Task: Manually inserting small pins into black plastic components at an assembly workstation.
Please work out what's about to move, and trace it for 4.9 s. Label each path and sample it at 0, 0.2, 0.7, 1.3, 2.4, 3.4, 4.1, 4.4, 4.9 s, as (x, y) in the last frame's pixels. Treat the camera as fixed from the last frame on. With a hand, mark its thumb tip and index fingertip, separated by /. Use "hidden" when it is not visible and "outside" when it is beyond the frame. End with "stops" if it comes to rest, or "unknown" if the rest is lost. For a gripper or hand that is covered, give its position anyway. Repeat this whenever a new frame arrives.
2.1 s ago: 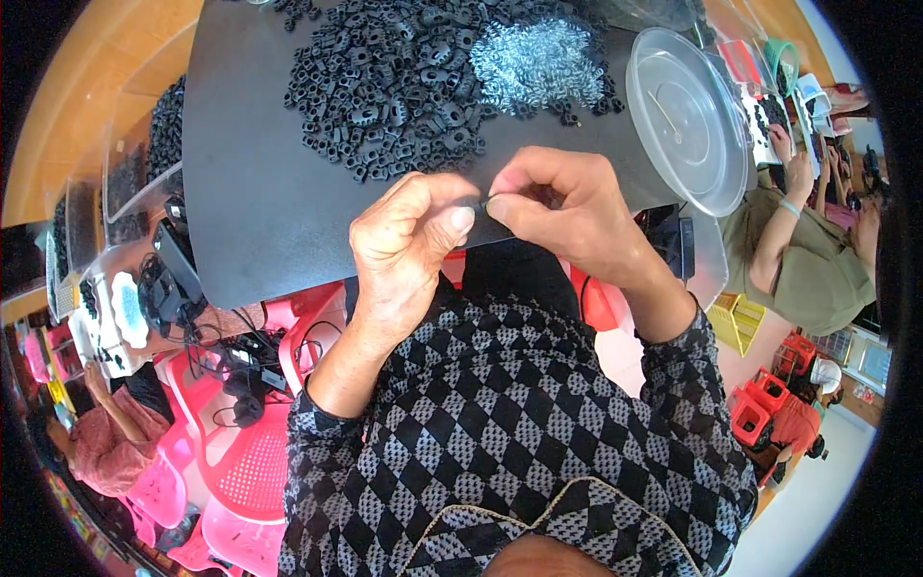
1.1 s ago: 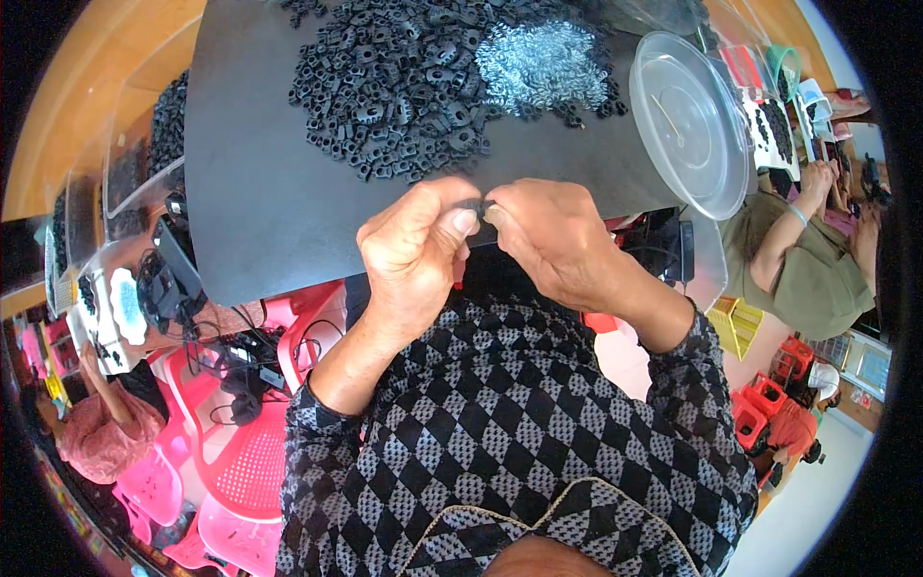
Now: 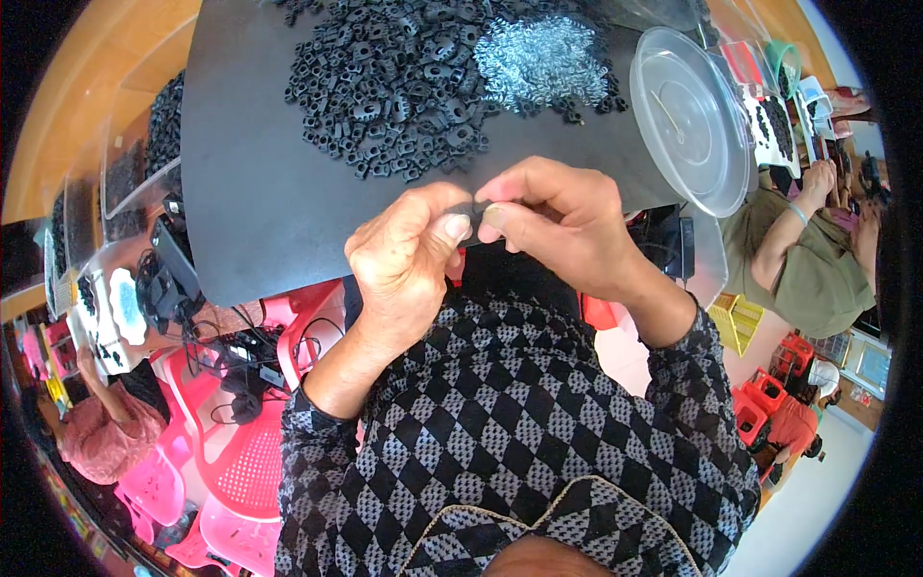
black plastic cord lock housing: (464, 211) (467, 207) (466, 202) (462, 192) (486, 192) (492, 204) hidden hidden hidden
black plastic cord lock housing: hidden hidden hidden hidden hidden hidden hidden (364, 112) (387, 139)
left hand: (465, 214)/(464, 199) (466, 210)/(465, 196) (459, 204)/(458, 194) (456, 200)/(452, 175) (497, 199)/(481, 183) (509, 208)/(499, 191) (368, 123)/(364, 91) (359, 125)/(356, 106) (389, 148)/(382, 125)
right hand: (491, 217)/(483, 208) (490, 215)/(483, 203) (482, 205)/(487, 192) (492, 187)/(477, 181) (509, 169)/(501, 210) (506, 187)/(511, 221) unknown

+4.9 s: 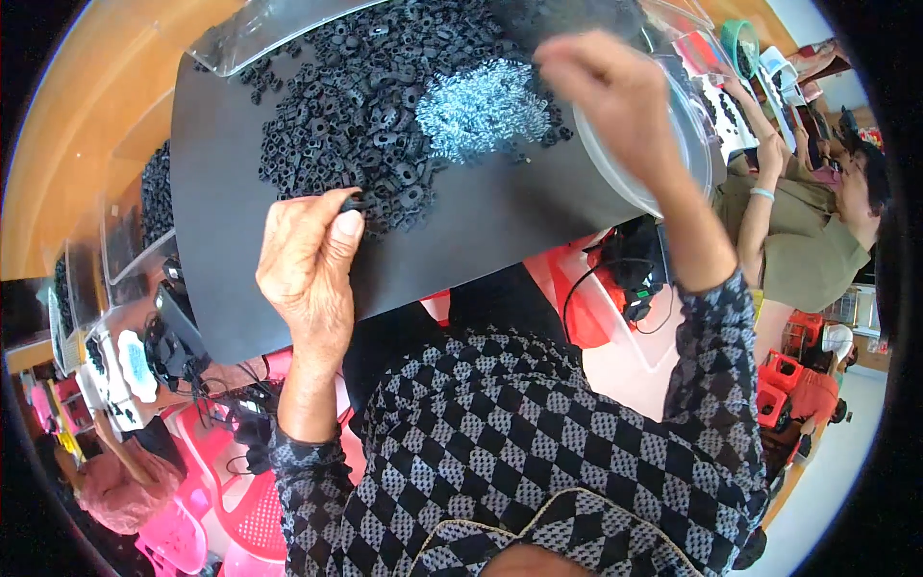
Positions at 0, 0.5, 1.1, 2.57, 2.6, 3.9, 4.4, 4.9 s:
black plastic cord lock housing: (352, 205) (431, 245) (433, 242) (442, 243) stops
left hand: (354, 212)/(346, 192) (438, 259)/(425, 232) (437, 249)/(429, 231) (444, 251)/(436, 232) (443, 252)/(435, 232) (448, 249)/(438, 233) (444, 250)/(437, 231) (441, 246)/(434, 227)
right hand: (552, 61)/(546, 51) (498, 169)/(495, 159) (504, 180)/(497, 166) (498, 144)/(492, 139) (500, 142)/(494, 136) (499, 147)/(494, 132) (491, 146)/(497, 143) (488, 128)/(497, 145)

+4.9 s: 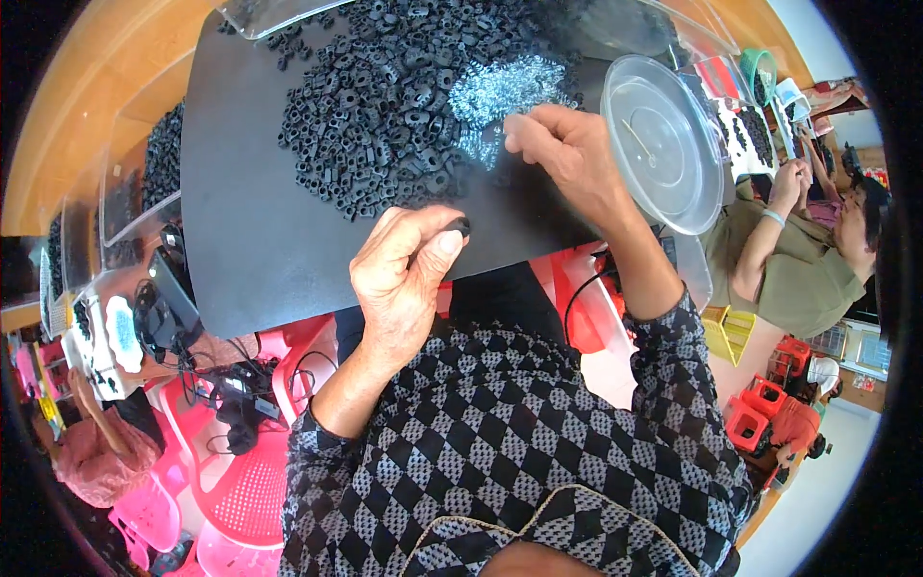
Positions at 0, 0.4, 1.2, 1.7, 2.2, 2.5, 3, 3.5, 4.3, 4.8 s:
black plastic cord lock housing: (457, 226) (449, 223) (473, 248) (457, 232) (445, 211) (447, 213) (464, 234) (462, 243) (464, 256) (462, 261)
small metal spring: (502, 131) (473, 214) (478, 247) (463, 231) (451, 208) hidden hidden hidden hidden hidden
left hand: (456, 236)/(450, 217) (453, 233)/(445, 212) (478, 255)/(471, 239) (464, 241)/(457, 222) (453, 220)/(441, 199) (449, 225)/(446, 202) (465, 244)/(465, 224) (467, 256)/(462, 237) (464, 262)/(461, 245) (464, 265)/(462, 254)
right hand: (513, 124)/(519, 143) (492, 217)/(498, 208) (494, 234)/(502, 247) (513, 185)/(521, 170) (472, 231)/(475, 214) (479, 233)/(488, 226) (492, 235)/(493, 226) (479, 235)/(484, 229) (478, 250)/(487, 249) (484, 281)/(502, 269)

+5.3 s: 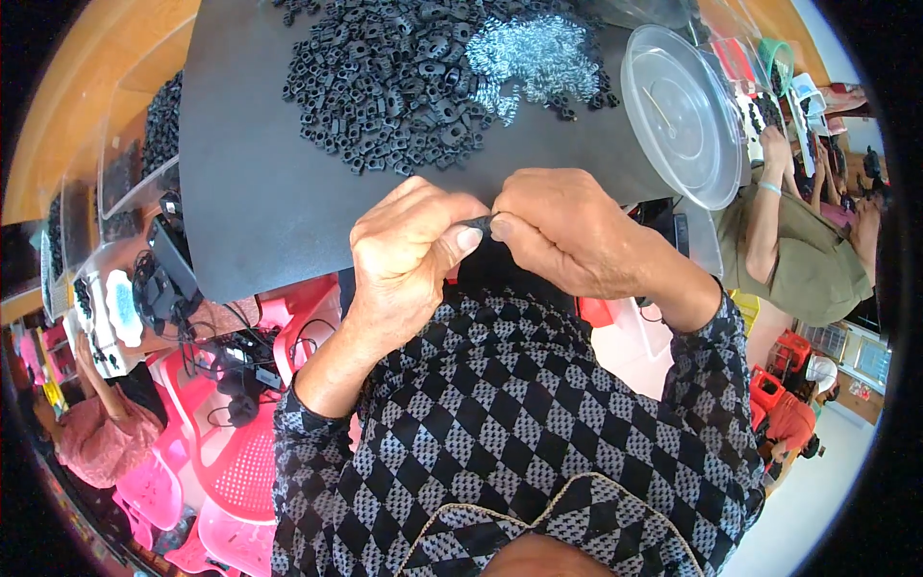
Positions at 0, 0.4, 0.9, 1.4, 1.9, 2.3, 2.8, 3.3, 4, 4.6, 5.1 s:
black plastic cord lock housing: (477, 224) (479, 219) (475, 199) (488, 188) (506, 188) outside hidden hidden hidden hidden hidden
black plastic cord lock housing: hidden hidden hidden hidden hidden hidden hidden (427, 157) (478, 191) stops
left hand: (481, 228)/(477, 213) (485, 220)/(479, 208) (477, 209)/(471, 184) (495, 192)/(481, 169) (509, 195)/(502, 166) (452, 135)/(446, 107) (438, 136)/(424, 121) (445, 172)/(432, 141) (484, 205)/(480, 179) stops
right hand: (501, 251)/(521, 234) (496, 242)/(515, 231) (495, 177)/(490, 231) (510, 163)/(484, 201) (520, 171)/(505, 206) outside outside (571, 108)/(569, 97) (523, 130)/(528, 110) (516, 113)/(520, 104) (534, 105)/(536, 107)

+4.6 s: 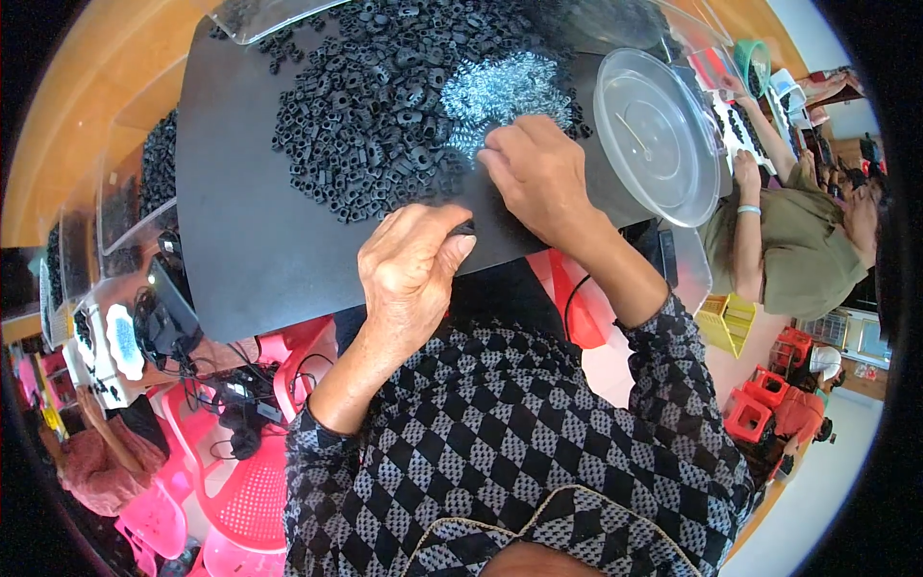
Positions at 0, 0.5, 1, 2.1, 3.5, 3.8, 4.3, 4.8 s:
small metal spring: hidden hidden hidden (512, 155) hidden (469, 237) (466, 229) (463, 212)
left hand: (467, 242)/(463, 218) (465, 241)/(461, 217) (461, 229)/(448, 209) (454, 230)/(443, 210) (476, 252)/(464, 230) (471, 247)/(460, 226) (465, 242)/(453, 220) (461, 225)/(452, 204)
right hand: (493, 154)/(497, 144) (510, 145)/(512, 146) (509, 140)/(513, 162) (522, 163)/(530, 152) (484, 239)/(492, 250) (569, 148)/(572, 134) (539, 172)/(547, 158) (485, 207)/(476, 187)

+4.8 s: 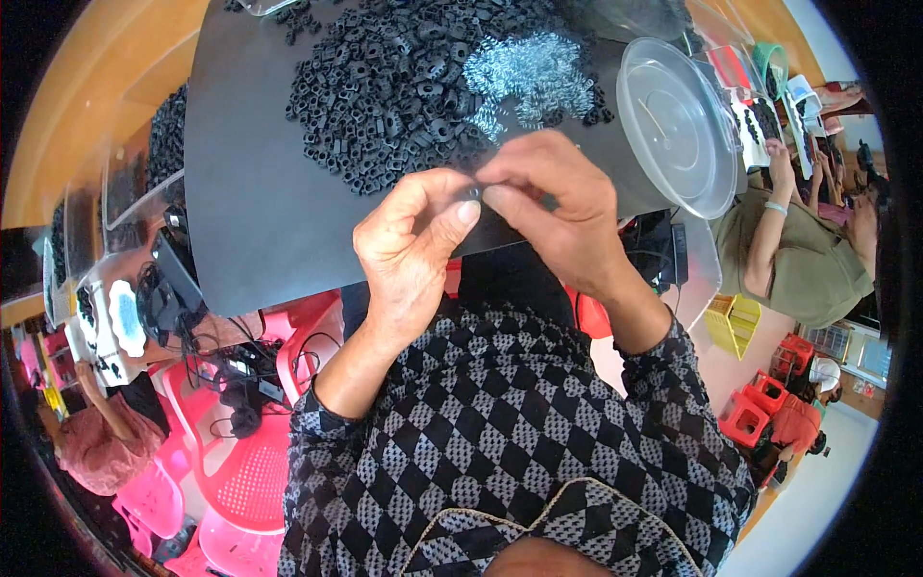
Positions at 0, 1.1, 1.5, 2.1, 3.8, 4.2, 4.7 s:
black plastic cord lock housing: (469, 193) (474, 205) (471, 211) (477, 219) (472, 215) (566, 149) hidden
left hand: (474, 205)/(465, 184) (478, 217)/(478, 194) (476, 224)/(475, 198) (476, 226)/(467, 201) (486, 220)/(473, 202) (447, 212)/(432, 173) (418, 171)/(435, 146)
right hand: (499, 188)/(491, 167) (492, 190)/(497, 185) (490, 202)/(490, 192) (494, 205)/(496, 203) (486, 194)/(481, 225) (581, 139)/(560, 152) outside

